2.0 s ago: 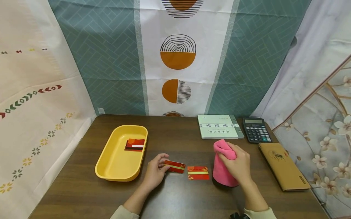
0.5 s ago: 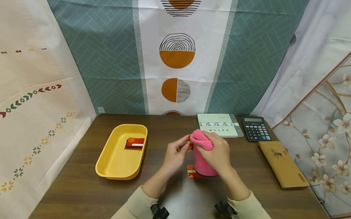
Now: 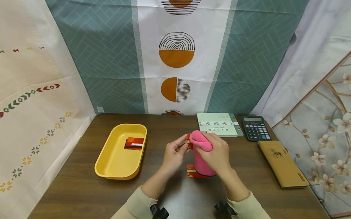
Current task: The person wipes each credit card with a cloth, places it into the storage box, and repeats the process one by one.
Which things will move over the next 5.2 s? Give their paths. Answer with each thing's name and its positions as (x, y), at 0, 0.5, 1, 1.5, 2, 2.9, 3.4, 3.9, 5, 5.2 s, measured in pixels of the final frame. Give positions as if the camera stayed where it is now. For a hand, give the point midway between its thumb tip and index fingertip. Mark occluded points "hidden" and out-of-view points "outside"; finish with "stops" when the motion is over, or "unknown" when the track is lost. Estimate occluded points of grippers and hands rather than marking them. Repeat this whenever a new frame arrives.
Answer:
pink cloth: (202, 153) (198, 160) (212, 149) (203, 157) (206, 157) stops
red credit card: (189, 140) (196, 137) (191, 140) (189, 141) (191, 144) (189, 144) (188, 144) (188, 144) (183, 142) (184, 139)
left hand: (187, 139) (186, 139) (182, 139) (182, 141) (182, 143) (179, 144) (178, 144) (182, 146) (178, 146) (179, 145)
right hand: (196, 139) (190, 147) (206, 136) (197, 144) (199, 143) (205, 139) stops

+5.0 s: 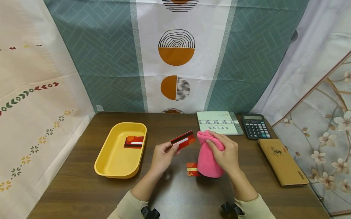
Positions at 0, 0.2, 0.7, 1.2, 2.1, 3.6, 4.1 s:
pink cloth: (210, 155) (209, 155) (208, 154) (203, 155) (197, 156) (203, 156) (197, 158)
red credit card: (183, 141) (184, 138) (190, 139) (187, 138) (192, 135) (190, 141) (193, 136)
left hand: (178, 145) (179, 143) (183, 141) (180, 137) (184, 139) stops
right hand: (207, 136) (206, 137) (204, 135) (195, 138) (188, 142) (195, 138) (188, 145)

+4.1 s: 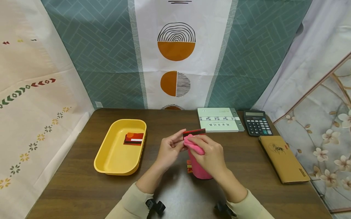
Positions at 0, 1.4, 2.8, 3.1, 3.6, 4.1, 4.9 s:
pink cloth: (197, 156) (218, 157) (213, 153) (212, 152) (212, 152) (212, 152) (216, 152)
red credit card: (194, 133) (186, 138) (156, 124) (146, 123) (124, 122) (130, 135) (132, 141)
left hand: (185, 137) (177, 140) (148, 127) (138, 124) (116, 121) (122, 131) (143, 127)
right hand: (188, 143) (217, 137) (210, 134) (209, 134) (210, 135) (208, 134) (214, 134)

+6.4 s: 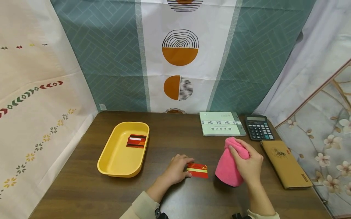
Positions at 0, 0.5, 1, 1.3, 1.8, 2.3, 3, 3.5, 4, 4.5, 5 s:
pink cloth: (230, 162) (225, 165) (220, 165) (213, 163) (207, 158) (202, 160) (209, 161) (209, 160) (201, 167) (216, 157) (215, 157)
red credit card: (197, 170) (191, 165) (190, 151) (191, 145) (195, 144) (203, 139) (195, 142) (196, 144) (201, 143) (194, 144) (191, 144)
left hand: (191, 169) (185, 161) (181, 150) (181, 144) (189, 142) (191, 144) (185, 142) (186, 144) (190, 146) (185, 146) (182, 145)
right hand: (233, 142) (226, 145) (220, 146) (209, 145) (199, 141) (194, 146) (199, 146) (202, 144) (193, 150) (215, 138) (216, 139)

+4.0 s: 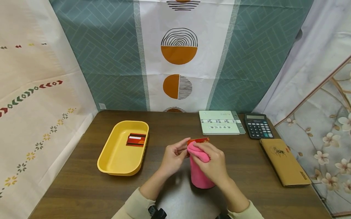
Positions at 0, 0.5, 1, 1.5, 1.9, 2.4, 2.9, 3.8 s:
pink cloth: (200, 165) (214, 155) (214, 156) (210, 157) (208, 155) (199, 158) (207, 154) (205, 152)
red credit card: (199, 141) (192, 142) (189, 142) (187, 141) (188, 142) (188, 143) (190, 142) (190, 141)
left hand: (189, 145) (184, 144) (181, 144) (179, 142) (180, 139) (188, 141) stops
right hand: (192, 149) (214, 137) (215, 137) (206, 140) (201, 139) (191, 142) (201, 136) (200, 136)

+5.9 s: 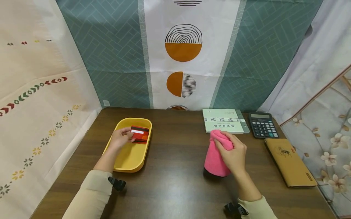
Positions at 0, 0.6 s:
right hand: (217, 136) (211, 141)

